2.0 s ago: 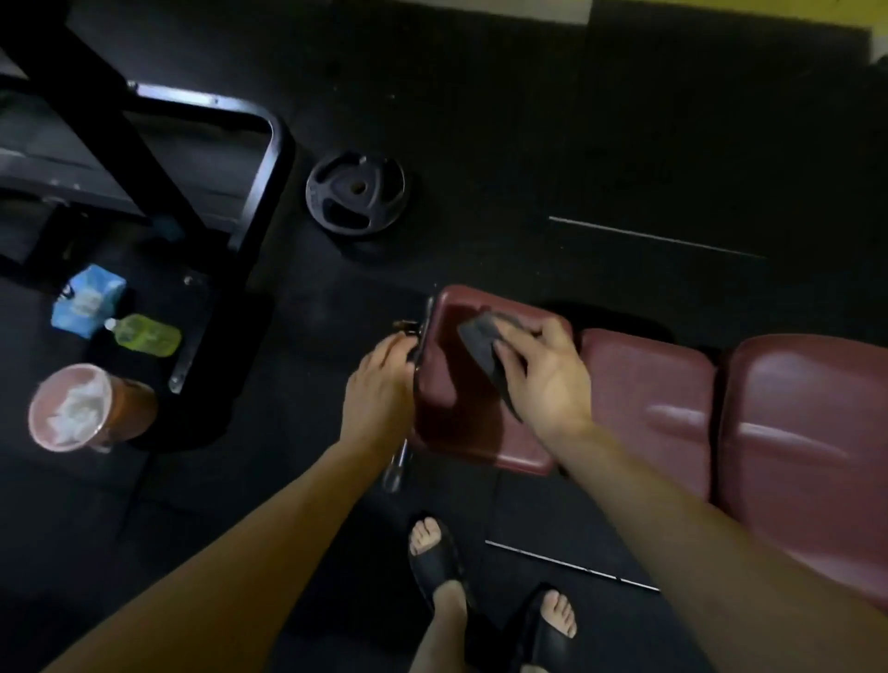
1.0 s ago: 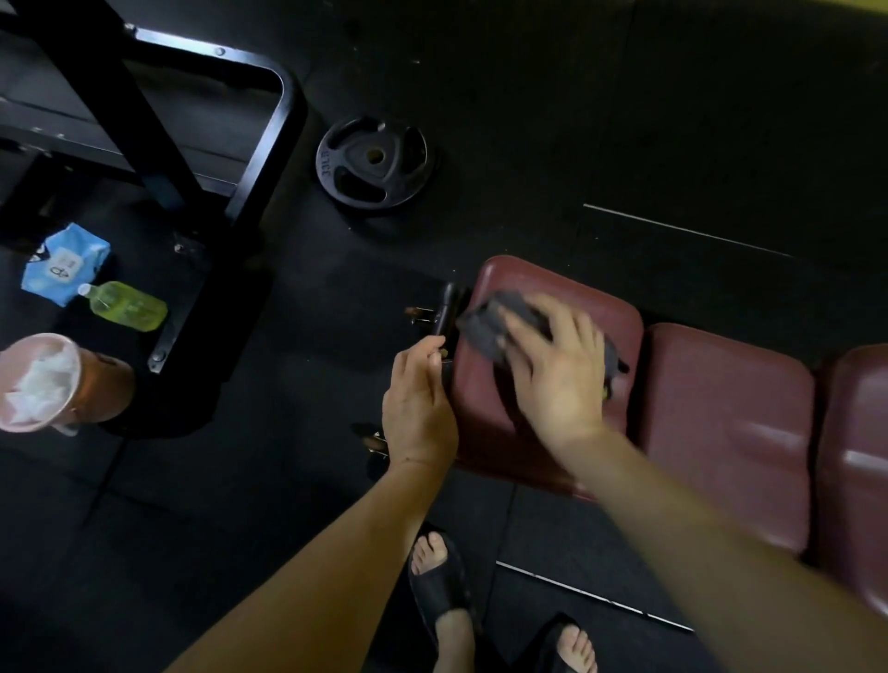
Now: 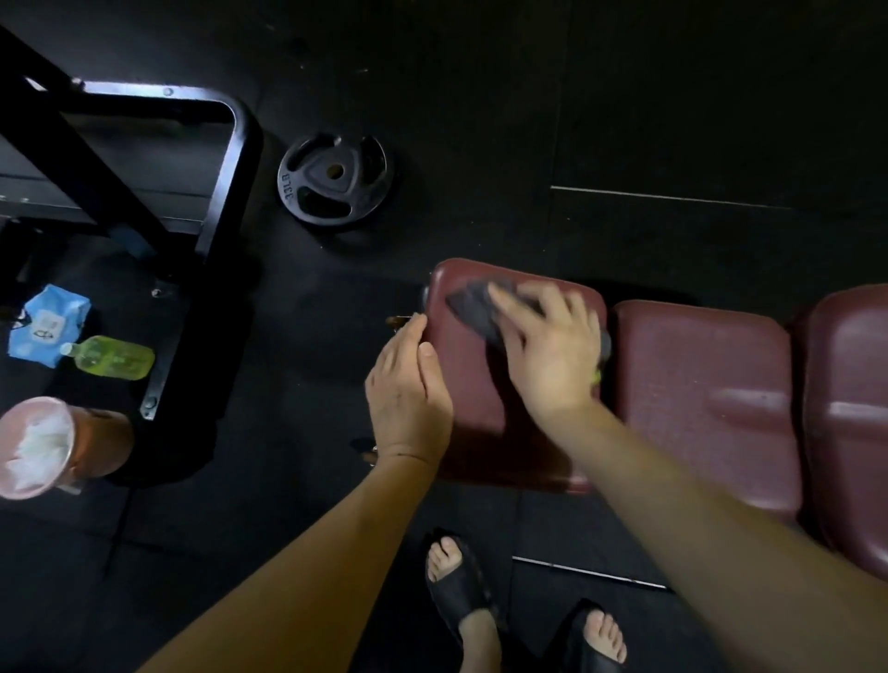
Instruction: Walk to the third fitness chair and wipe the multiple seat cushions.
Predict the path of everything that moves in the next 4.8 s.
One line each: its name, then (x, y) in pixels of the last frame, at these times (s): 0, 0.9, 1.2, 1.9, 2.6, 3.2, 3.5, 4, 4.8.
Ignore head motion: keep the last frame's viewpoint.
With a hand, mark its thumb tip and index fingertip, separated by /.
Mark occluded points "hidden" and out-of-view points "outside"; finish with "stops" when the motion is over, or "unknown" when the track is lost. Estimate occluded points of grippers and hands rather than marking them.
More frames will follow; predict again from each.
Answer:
dark gray cleaning cloth: (488, 308) (531, 320) (560, 332) (572, 325) (480, 289) (428, 441) (494, 449) (529, 436) (568, 368)
left hand: (422, 346)/(422, 312) (437, 352)/(427, 303) (436, 352)/(426, 304) (436, 354)/(427, 304) (421, 353)/(425, 312) (368, 415)/(371, 380) (375, 446)/(380, 409) (423, 430)/(419, 391) (458, 377)/(450, 338)
right hand: (508, 310)/(497, 286) (558, 319)/(546, 300) (586, 338)/(583, 319) (595, 324)/(594, 307) (495, 300)/(492, 284) (439, 447)/(430, 428) (516, 454)/(511, 438) (551, 434)/(541, 417) (589, 370)/(585, 350)

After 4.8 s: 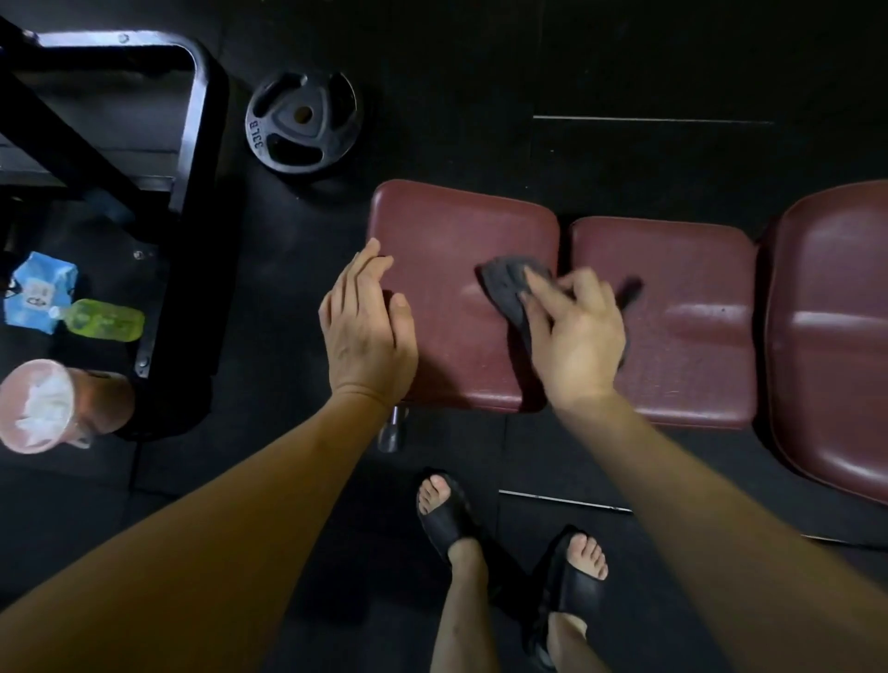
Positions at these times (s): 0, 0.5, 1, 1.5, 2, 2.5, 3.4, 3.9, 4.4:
dark gray cleaning cloth: (513, 287) (420, 346) (398, 354) (524, 226) (578, 360) (614, 225) (706, 239) (721, 236) (747, 241)
left hand: (397, 299)/(389, 262) (366, 313)/(372, 278) (311, 348)/(319, 312) (416, 332)/(427, 298) (465, 324)/(476, 293) (536, 280)/(537, 240) (545, 281)/(538, 241) stops
right hand: (533, 286)/(531, 267) (433, 355)/(432, 334) (423, 364)/(420, 341) (546, 228)/(551, 214) (596, 366)/(599, 347) (613, 239)/(628, 216) (718, 253)/(726, 233) (738, 244)/(748, 229) (759, 246)/(771, 233)

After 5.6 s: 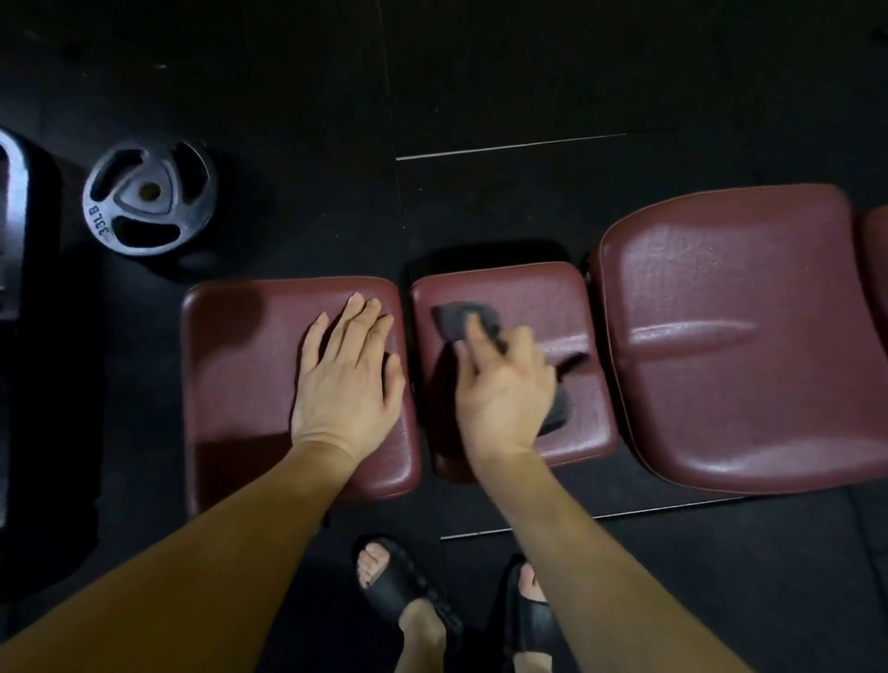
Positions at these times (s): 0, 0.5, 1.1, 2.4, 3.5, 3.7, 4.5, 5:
dark gray cleaning cloth: (466, 323) (450, 329) (472, 338) (544, 384) (571, 403) (568, 342) (475, 270) (409, 279)
left hand: (388, 354)/(377, 313) (390, 355)/(377, 314) (391, 356)/(378, 315) (384, 416)/(391, 372) (388, 424)/(395, 392) (391, 424)/(395, 392) (391, 419)/(392, 381) (387, 412)/(387, 374)
right hand: (470, 344)/(480, 319) (448, 351)/(458, 324) (481, 356)/(483, 333) (544, 402)/(571, 379) (576, 416)/(601, 397) (580, 345)/(599, 328) (487, 278)/(499, 262) (431, 285)/(434, 266)

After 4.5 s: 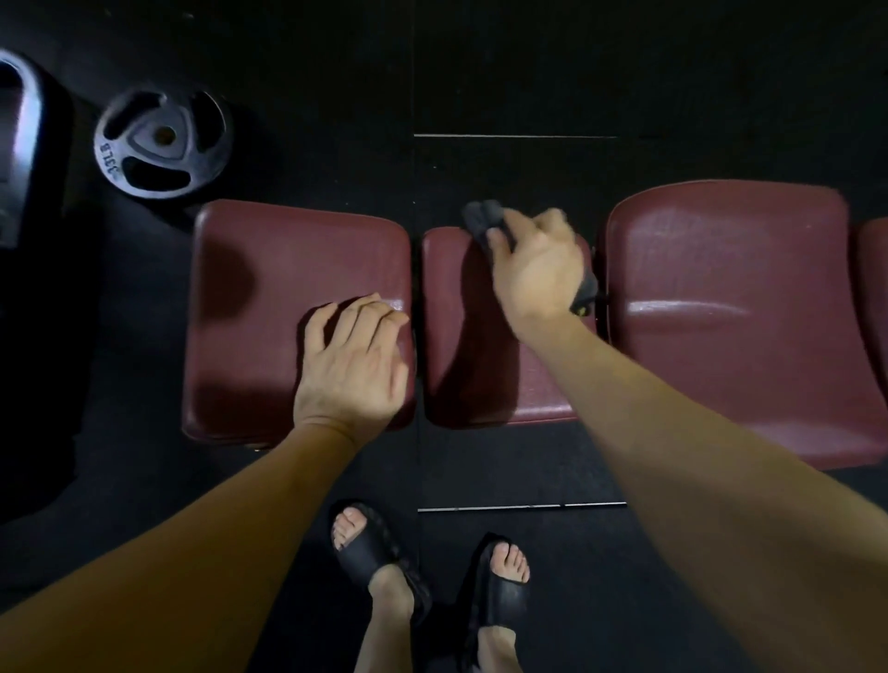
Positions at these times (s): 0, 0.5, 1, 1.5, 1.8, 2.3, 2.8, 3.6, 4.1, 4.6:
dark gray cleaning cloth: (487, 225) (422, 226) (441, 368) (577, 354) (680, 254) (698, 173) (738, 181) (754, 174) (840, 225) (848, 228)
left hand: (391, 355)/(395, 321) (387, 348)/(392, 312) (389, 353)/(390, 317) (465, 366)/(477, 332) (577, 316)/(584, 282) (611, 286)/(594, 236) (611, 289)/(598, 236) (708, 236)/(709, 188) (726, 246)/(729, 200) (722, 251)/(731, 201)
right hand: (498, 233)/(511, 221) (443, 233)/(448, 216) (457, 379)/(454, 363) (594, 370)/(602, 347) (697, 263)/(705, 245) (694, 198)/(706, 167) (751, 205)/(746, 181) (758, 208)/(757, 180) (840, 255)/(843, 238) (862, 252)/(858, 230)

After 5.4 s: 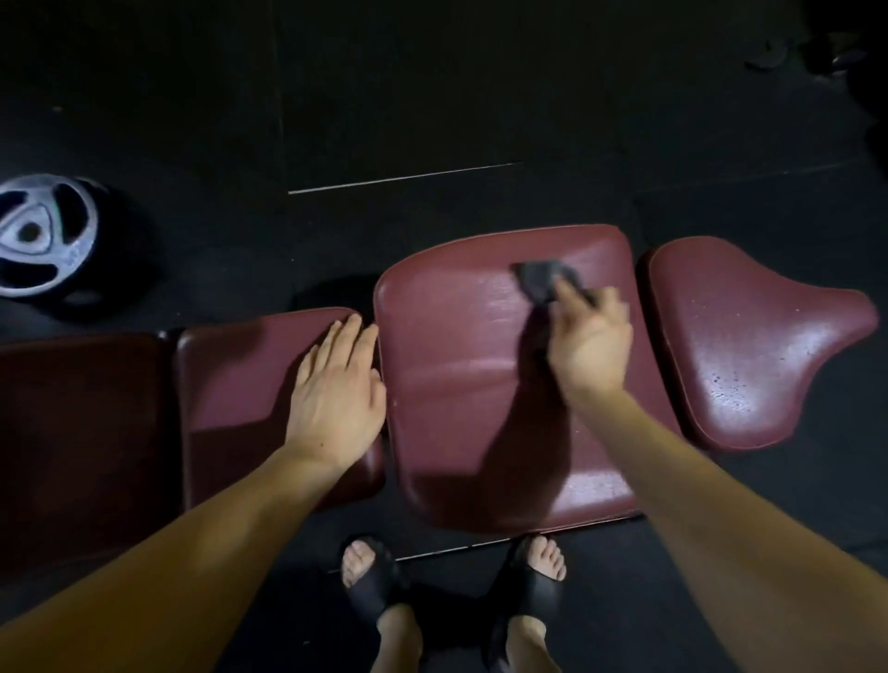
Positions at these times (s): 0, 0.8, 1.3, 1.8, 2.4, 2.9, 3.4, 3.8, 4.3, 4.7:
dark gray cleaning cloth: (548, 283) (408, 392) (406, 405) (432, 390) (496, 313) (552, 281) (548, 327) (617, 341) (631, 360) (599, 382)
left hand: (371, 370)/(367, 322) (334, 409)/(335, 361) (340, 410)/(338, 365) (375, 411)/(376, 365) (450, 402)/(449, 360) (481, 369)/(488, 325) (479, 370)/(487, 323) (483, 367)/(487, 321) (474, 379)/(479, 334) (415, 445)/(419, 396)
right hand: (561, 308)/(561, 280) (445, 402)/(416, 385) (441, 411)/(411, 391) (458, 404)/(440, 381) (515, 330)/(514, 302) (556, 308)/(559, 282) (552, 356)/(556, 332) (605, 367)/(617, 349) (619, 389)/(632, 371) (611, 404)/(615, 385)

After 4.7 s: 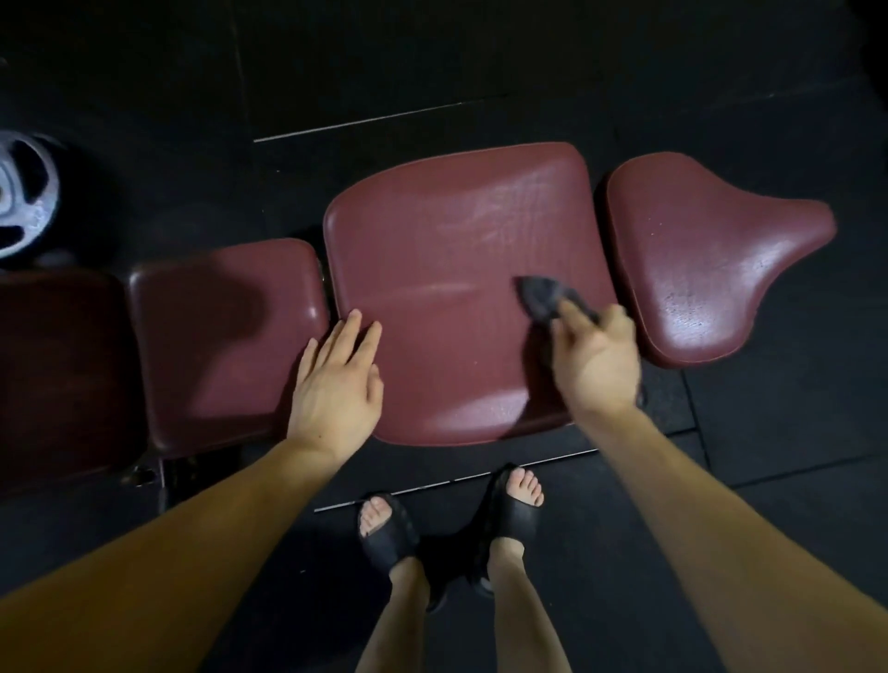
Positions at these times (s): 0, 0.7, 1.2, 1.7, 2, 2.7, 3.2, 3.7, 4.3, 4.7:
dark gray cleaning cloth: (549, 301) (462, 305) (358, 385) (358, 396) (417, 387) (394, 380) (607, 354) (608, 369) (665, 257) (627, 164)
left hand: (368, 367)/(371, 322) (306, 416)/(309, 372) (288, 422)/(298, 378) (285, 426)/(299, 383) (288, 436)/(300, 394) (311, 422)/(326, 382) (433, 433)/(443, 392) (518, 435)/(516, 394) (604, 326)/(605, 291) (577, 259)/(577, 213)
right hand: (559, 321)/(566, 303) (457, 335)/(469, 313) (378, 399)/(376, 374) (377, 408)/(372, 387) (421, 404)/(430, 382) (397, 405)/(402, 377) (599, 379)/(611, 361) (624, 387)/(624, 361) (688, 274)/(683, 256) (645, 177)/(637, 165)

